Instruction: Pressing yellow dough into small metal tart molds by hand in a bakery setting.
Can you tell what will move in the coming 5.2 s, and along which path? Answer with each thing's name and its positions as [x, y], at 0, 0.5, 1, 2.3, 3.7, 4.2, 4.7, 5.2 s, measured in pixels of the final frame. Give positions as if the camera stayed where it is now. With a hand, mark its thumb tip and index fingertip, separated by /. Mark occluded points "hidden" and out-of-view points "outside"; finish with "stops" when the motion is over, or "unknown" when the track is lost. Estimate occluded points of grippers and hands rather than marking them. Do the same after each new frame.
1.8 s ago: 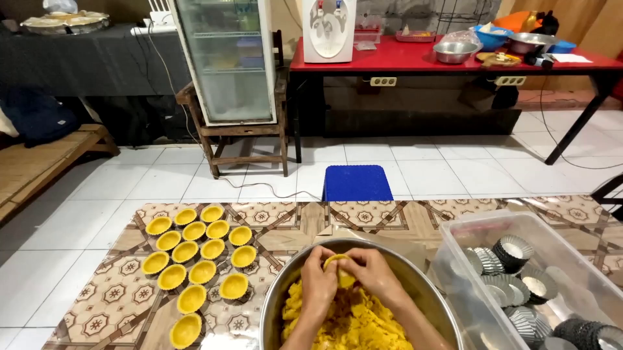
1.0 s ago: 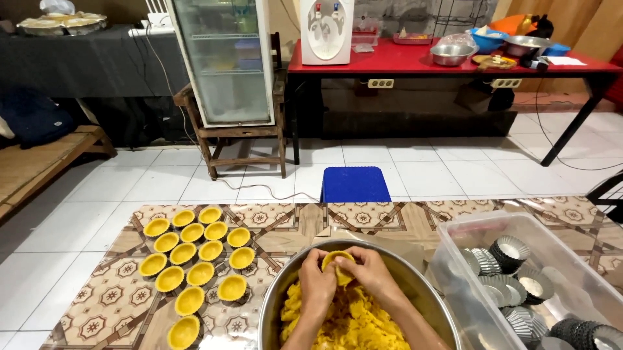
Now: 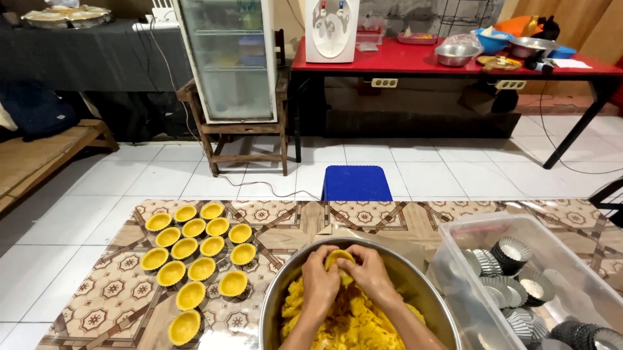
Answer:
metal tart mold lined with yellow dough: [340, 264] [341, 264] [341, 263] [352, 264] [339, 267] [347, 259] [352, 258] [349, 262]
left hand: [336, 265]/[340, 251] [335, 261]/[340, 257] [336, 259]/[336, 245] [247, 298]/[236, 289] [241, 248]/[240, 239] [347, 265]/[342, 252] [349, 260]/[351, 254] [341, 260]/[349, 255]

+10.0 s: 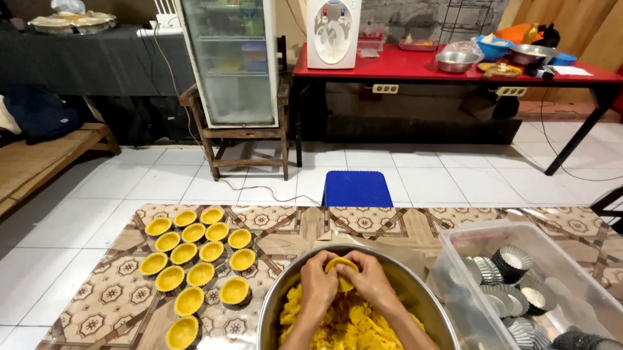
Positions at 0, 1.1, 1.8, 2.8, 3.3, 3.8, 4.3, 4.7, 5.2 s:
left hand: [334, 266]/[341, 264] [342, 270]/[342, 255] [337, 265]/[335, 253] [341, 264]/[337, 260] [330, 267]/[335, 262] [340, 263]/[335, 257] [331, 264]/[336, 261] [335, 265]/[343, 255] [335, 265]/[340, 263]

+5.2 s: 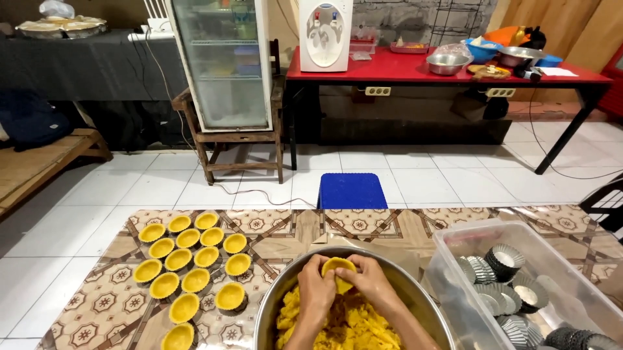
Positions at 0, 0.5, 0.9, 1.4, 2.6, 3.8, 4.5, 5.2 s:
right hand: [335, 269]/[336, 273] [337, 265]/[341, 274] [340, 269]/[344, 274] [333, 267]/[335, 271] [343, 267]/[350, 276] [339, 267]/[338, 276] [346, 267]/[344, 276] [340, 263]/[342, 272]

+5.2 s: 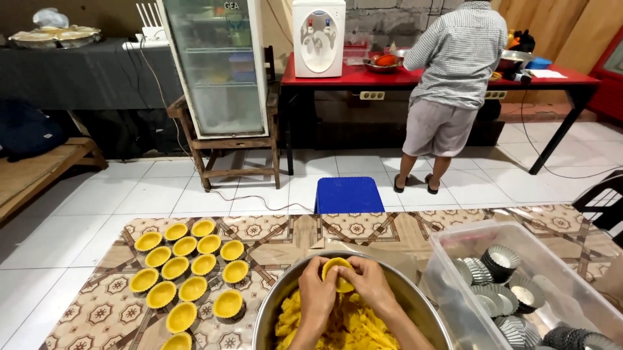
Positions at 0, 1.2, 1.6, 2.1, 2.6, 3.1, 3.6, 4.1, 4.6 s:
left hand: [336, 266]/[338, 269] [331, 274]/[335, 271] [333, 264]/[336, 269] [346, 269]/[339, 271] [344, 279]/[337, 270] [346, 271]/[334, 260] [337, 272]/[338, 265] [347, 276]/[336, 260] [354, 291]/[336, 262]
right hand: [337, 267]/[339, 276] [335, 269]/[332, 273] [333, 271]/[331, 274] [339, 261]/[340, 270] [346, 267]/[340, 265] [338, 262]/[340, 271] [343, 258]/[345, 268] [347, 254]/[339, 261] [345, 258]/[347, 269]

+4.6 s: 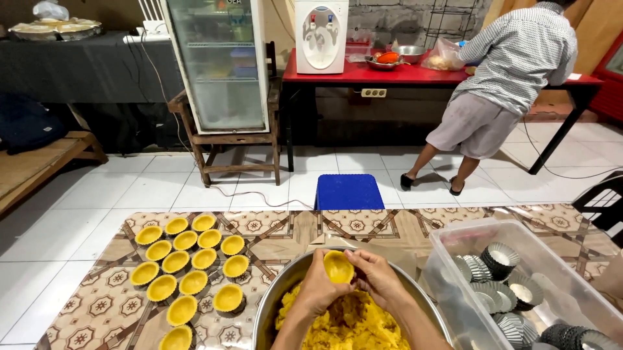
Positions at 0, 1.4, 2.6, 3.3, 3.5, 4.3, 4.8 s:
metal tart mold lined with yellow dough: [338, 266] [337, 265] [338, 265] [329, 256] [331, 256] [342, 268] [338, 268]
left hand: [354, 286]/[337, 258] [346, 286]/[334, 257] [356, 278]/[339, 251] [349, 266]/[333, 250] [348, 269]/[334, 249] [359, 282]/[344, 253] [356, 291]/[341, 258]
right hand: [345, 254]/[347, 265] [354, 248]/[343, 260] [347, 248]/[347, 265] [347, 251]/[340, 264] [350, 261]/[343, 264] [348, 249]/[344, 262] [356, 245]/[344, 259]

